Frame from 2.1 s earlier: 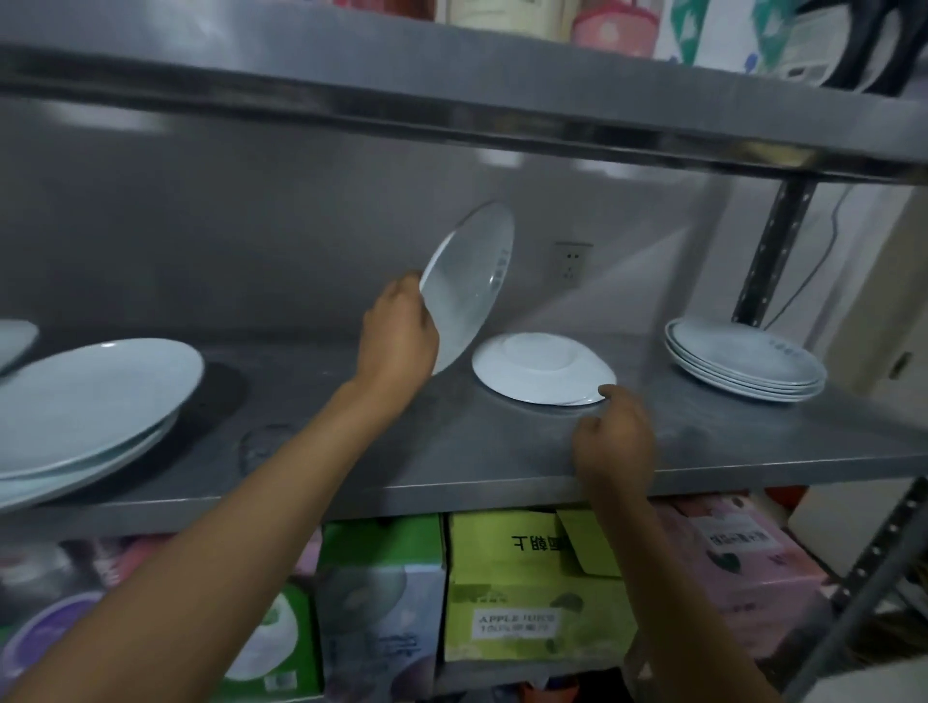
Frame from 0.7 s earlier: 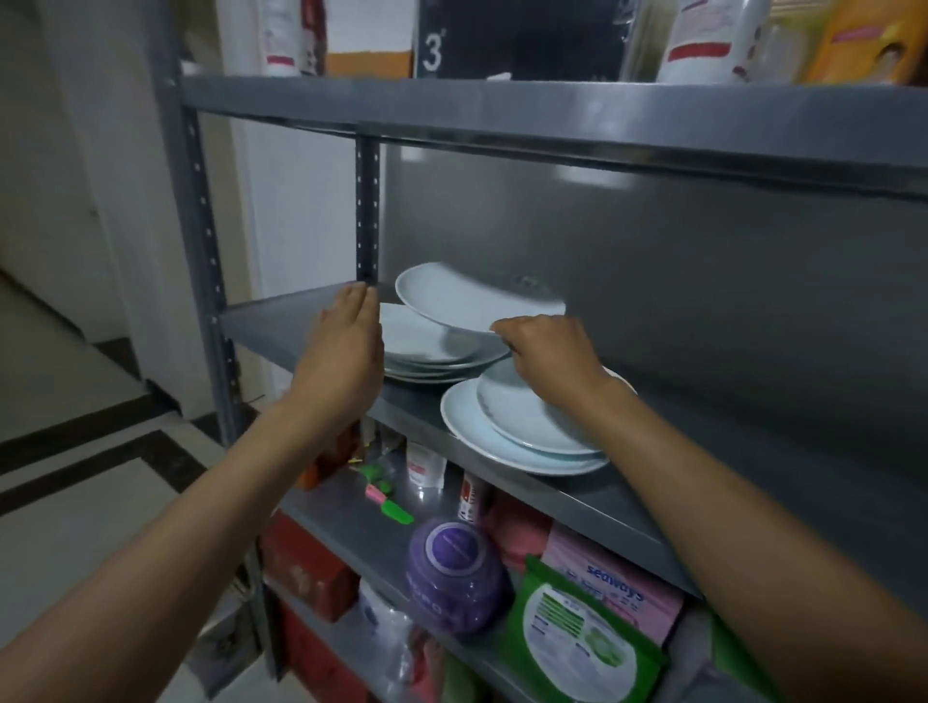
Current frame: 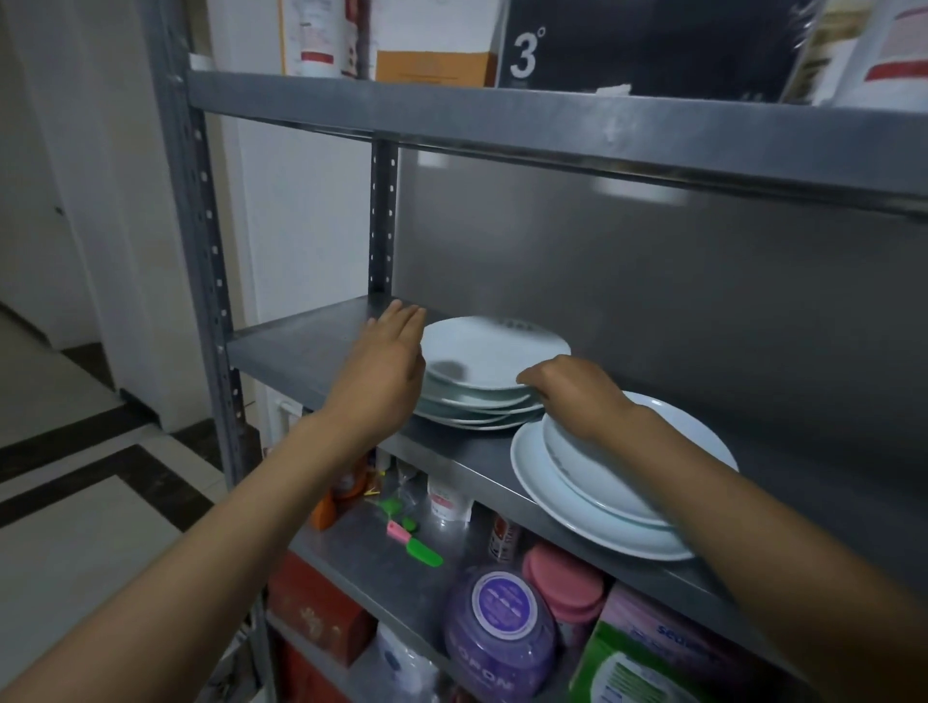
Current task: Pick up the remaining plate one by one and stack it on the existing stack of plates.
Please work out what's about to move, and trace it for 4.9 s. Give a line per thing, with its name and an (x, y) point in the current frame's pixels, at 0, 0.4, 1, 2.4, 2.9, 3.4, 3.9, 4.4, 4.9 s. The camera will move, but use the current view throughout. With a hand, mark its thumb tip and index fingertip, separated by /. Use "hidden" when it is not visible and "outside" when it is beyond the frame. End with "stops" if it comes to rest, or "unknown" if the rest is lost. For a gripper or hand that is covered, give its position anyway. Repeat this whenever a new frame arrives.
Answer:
plain pale blue plate: outside outside outside outside outside outside outside (742, 396) (621, 451)
left hand: (413, 345)/(419, 303) (480, 354)/(492, 312) (852, 466)/(886, 404) outside outside outside outside (714, 338)/(710, 343) (583, 360)/(543, 315)
right hand: (564, 398)/(550, 397) (589, 396)/(554, 380) outside outside outside outside outside (837, 502)/(809, 469) (708, 535)/(687, 536)

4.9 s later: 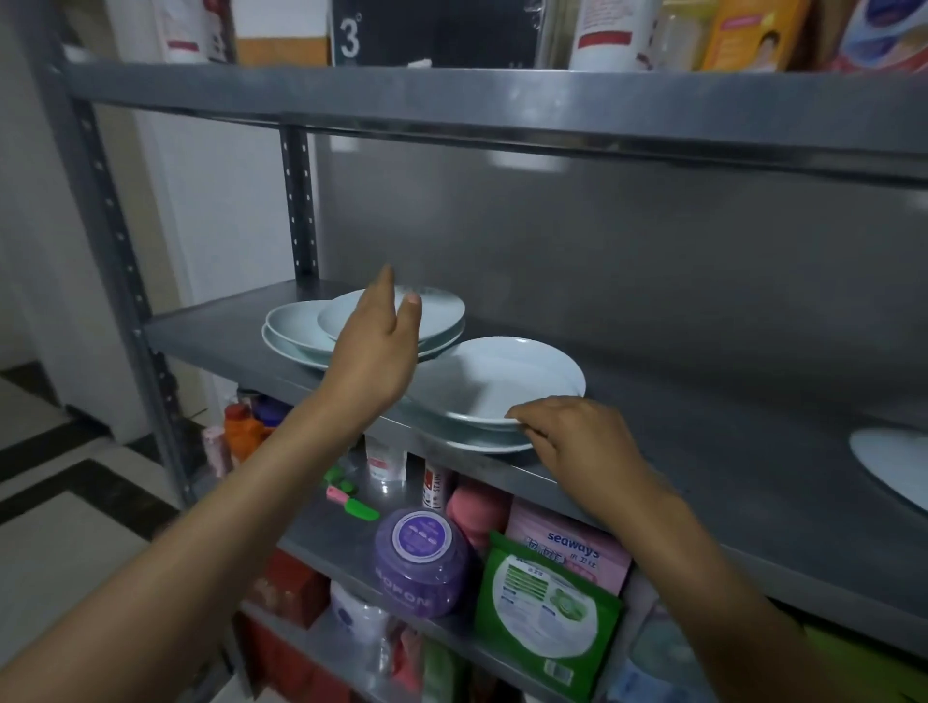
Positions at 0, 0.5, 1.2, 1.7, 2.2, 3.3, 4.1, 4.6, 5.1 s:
pale blue plate with lettering: (896, 464) (896, 464) (896, 464) (896, 464) outside (903, 372) (575, 278) (369, 285) (355, 313)
left hand: (412, 290)/(389, 260) (464, 336)/(454, 294) (837, 482)/(819, 419) outside outside (918, 382)/(896, 387) (520, 247)/(536, 285) (266, 303)/(270, 282) (262, 327)/(259, 287)
right hand: (535, 428)/(522, 433) (560, 441)/(510, 401) outside outside outside outside (636, 354)/(617, 339) (416, 319)/(401, 326) (386, 344)/(373, 344)

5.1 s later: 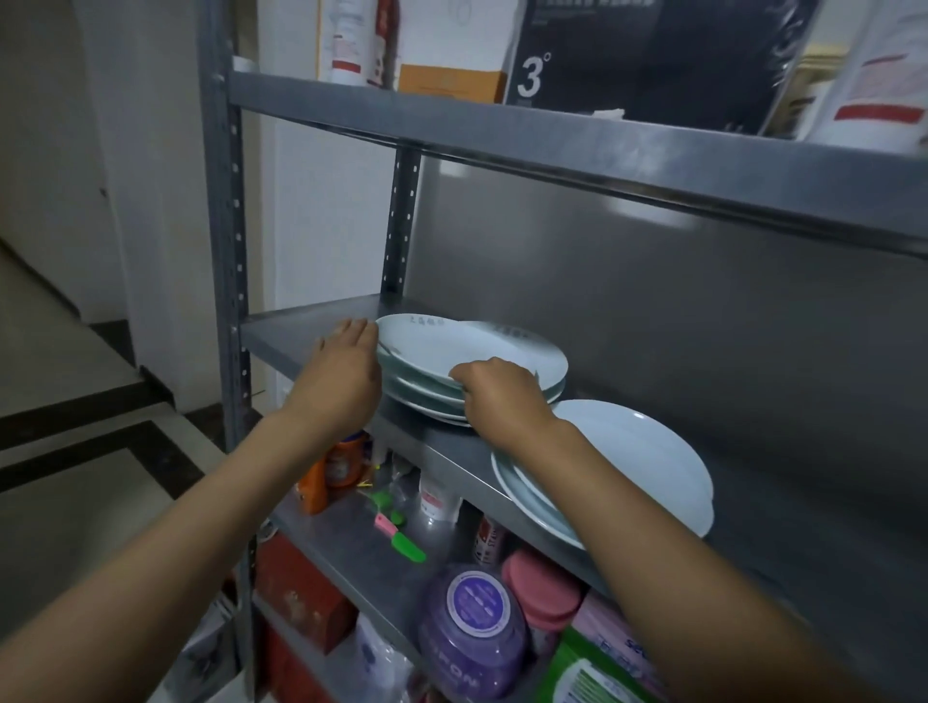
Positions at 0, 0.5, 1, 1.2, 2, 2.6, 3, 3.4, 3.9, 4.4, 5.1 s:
small pale blue plate: outside outside outside outside outside outside outside outside (767, 533) (680, 448) (631, 460)
left hand: (369, 359)/(371, 315) (463, 350)/(473, 295) outside outside outside outside outside outside (725, 544)/(725, 542) (565, 510)/(546, 442) (603, 521)/(583, 458)
right hand: (493, 398)/(484, 399) (566, 390)/(536, 361) outside outside outside outside outside outside outside/(874, 702) (766, 546)/(740, 545) (726, 549)/(688, 523)

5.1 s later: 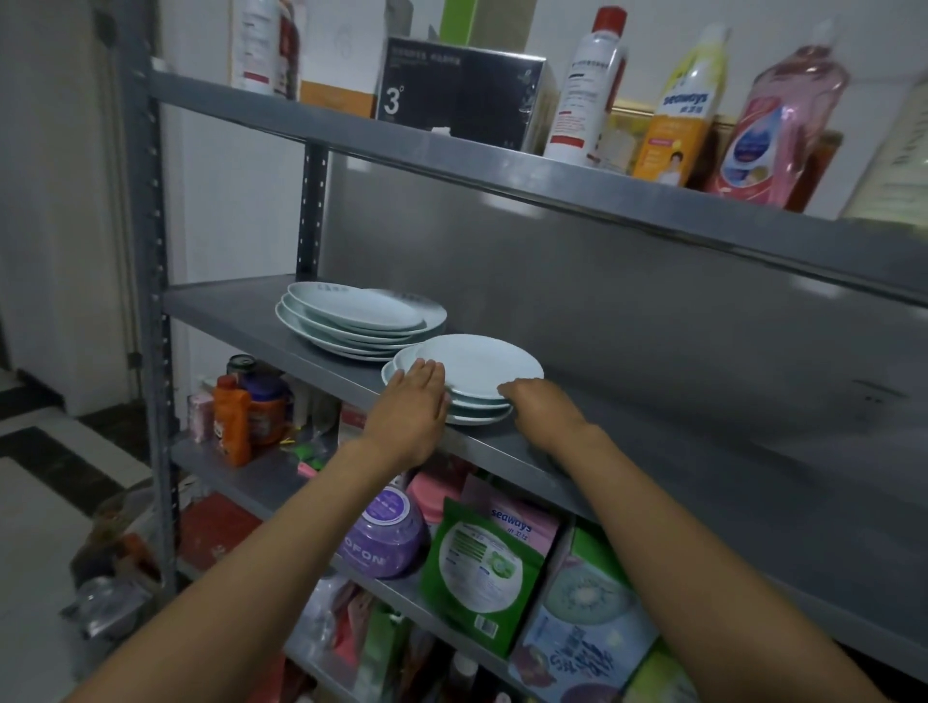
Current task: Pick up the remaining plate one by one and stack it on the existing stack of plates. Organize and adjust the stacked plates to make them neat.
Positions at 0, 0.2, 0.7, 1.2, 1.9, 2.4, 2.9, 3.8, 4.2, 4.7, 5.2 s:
pale blue plate with lettering: outside outside outside outside outside outside outside (517, 337) (468, 360) (466, 363) (453, 363)
left hand: (445, 390)/(437, 358) (466, 390)/(458, 355) (641, 492)/(635, 445) outside outside outside outside (445, 362)/(458, 322) (373, 381)/(379, 331) (368, 389)/(390, 343) (598, 404)/(609, 377)
right hand: (529, 411)/(511, 402) (548, 415)/(526, 365) (726, 530)/(723, 454) outside outside outside outside (565, 381)/(556, 384) (508, 397)/(501, 405) (509, 410)/(483, 378) (703, 447)/(686, 392)

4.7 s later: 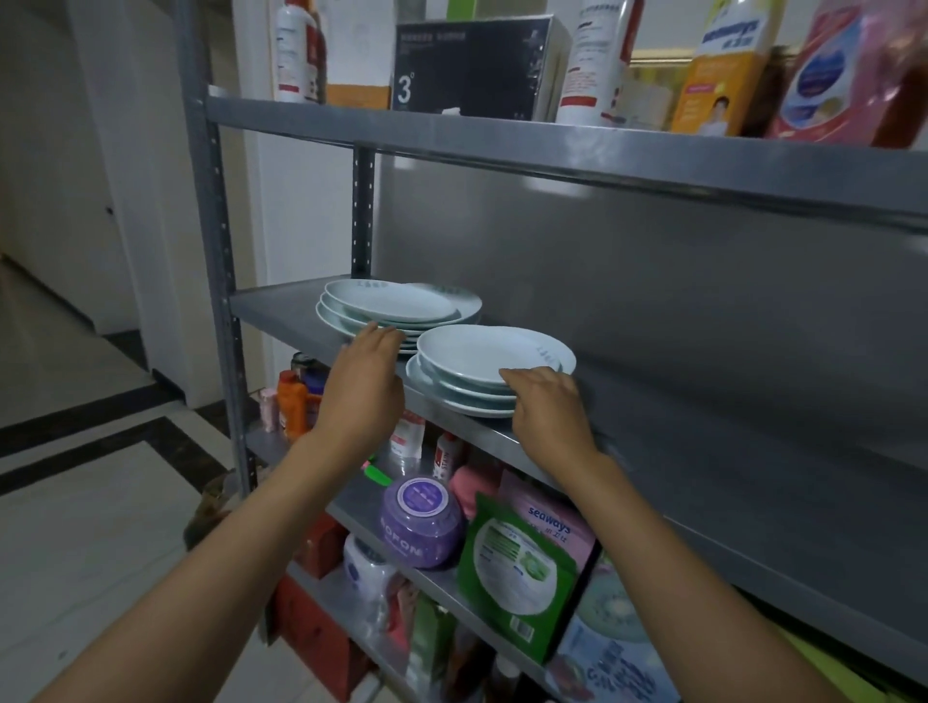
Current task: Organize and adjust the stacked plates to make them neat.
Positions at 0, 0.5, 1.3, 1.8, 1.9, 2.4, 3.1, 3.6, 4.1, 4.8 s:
pale blue plate: outside outside outside outside outside outside (880, 374) (629, 296) (478, 280) (439, 296)
left hand: (378, 378)/(400, 332) (627, 395)/(644, 364) outside outside outside outside outside (624, 336)/(622, 320) (357, 293)/(369, 260) (355, 301)/(356, 269)
right hand: (530, 401)/(504, 368) (762, 447)/(741, 382) outside outside outside outside outside (682, 353)/(667, 334) (491, 304)/(489, 311) (472, 314)/(457, 313)

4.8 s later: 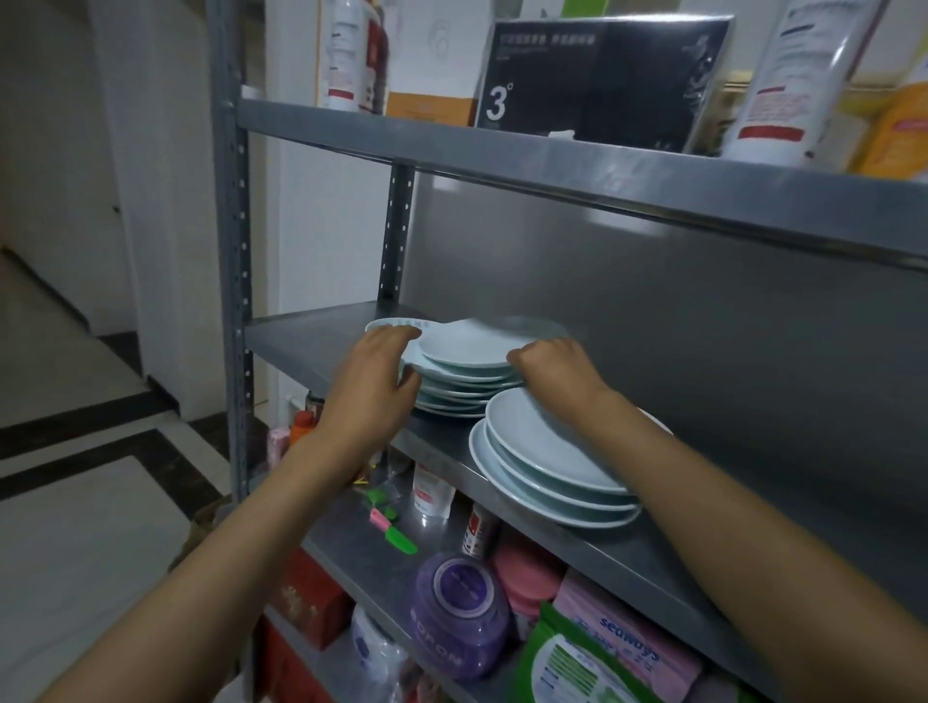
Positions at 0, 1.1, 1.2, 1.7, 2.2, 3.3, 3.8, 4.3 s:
pale blue plate with lettering: outside outside outside outside outside outside outside (705, 435)
left hand: (416, 364)/(417, 322) (778, 534)/(815, 442) (849, 570)/(888, 474) outside outside outside outside (552, 478)/(571, 414)
right hand: (549, 380)/(532, 378) (897, 556)/(870, 468) outside outside unknown

